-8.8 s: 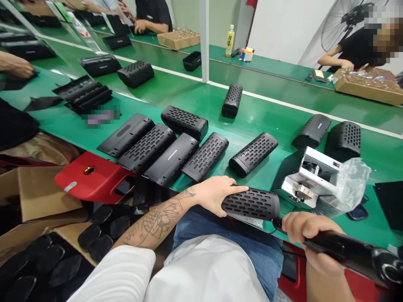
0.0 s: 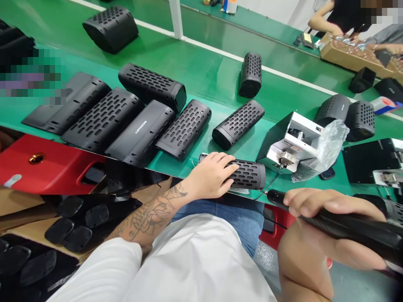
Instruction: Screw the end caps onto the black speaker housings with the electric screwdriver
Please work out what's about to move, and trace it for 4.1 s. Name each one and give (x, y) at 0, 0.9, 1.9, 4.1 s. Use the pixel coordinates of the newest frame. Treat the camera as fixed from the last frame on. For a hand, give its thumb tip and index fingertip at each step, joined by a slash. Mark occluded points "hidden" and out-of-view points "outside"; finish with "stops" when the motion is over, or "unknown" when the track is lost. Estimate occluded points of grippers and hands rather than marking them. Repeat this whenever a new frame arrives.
black electric screwdriver: (340, 225) (317, 201) (332, 206) (358, 161)
left hand: (231, 178)/(238, 167) (232, 179)/(236, 170) (227, 183)/(236, 165) (213, 192)/(209, 156)
right hand: outside/(331, 210) (296, 209)/(291, 195) (400, 243)/(335, 194) (349, 147)/(341, 153)

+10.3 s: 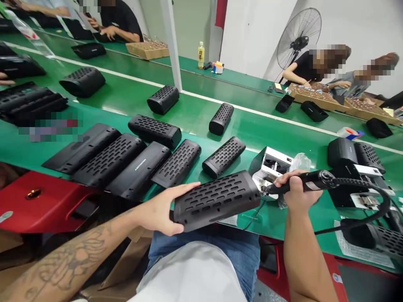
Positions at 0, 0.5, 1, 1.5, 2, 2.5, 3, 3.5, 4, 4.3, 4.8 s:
black perforated speaker housing: (216, 201) (218, 202) (221, 201) (220, 201) (221, 201) stops
black electric screwdriver: (302, 182) (311, 191) (314, 207) (282, 226) (277, 221) (274, 223) (301, 185) (264, 233) (240, 227) (241, 224) (273, 207)
left hand: (178, 225)/(199, 181) (188, 212)/(210, 191) (199, 214)/(196, 179) (200, 214)/(196, 180) (201, 217)/(196, 180) (200, 218)/(197, 181) (202, 218)/(198, 186) (204, 220)/(199, 186) stops
right hand: (290, 174)/(290, 176) (307, 183)/(300, 183) (324, 212)/(306, 201) (283, 241)/(268, 219) (267, 228)/(264, 215) (259, 234)/(259, 223) (290, 174)/(289, 183) (285, 262)/(274, 229) (231, 241)/(230, 227) (228, 235)/(227, 223) unknown

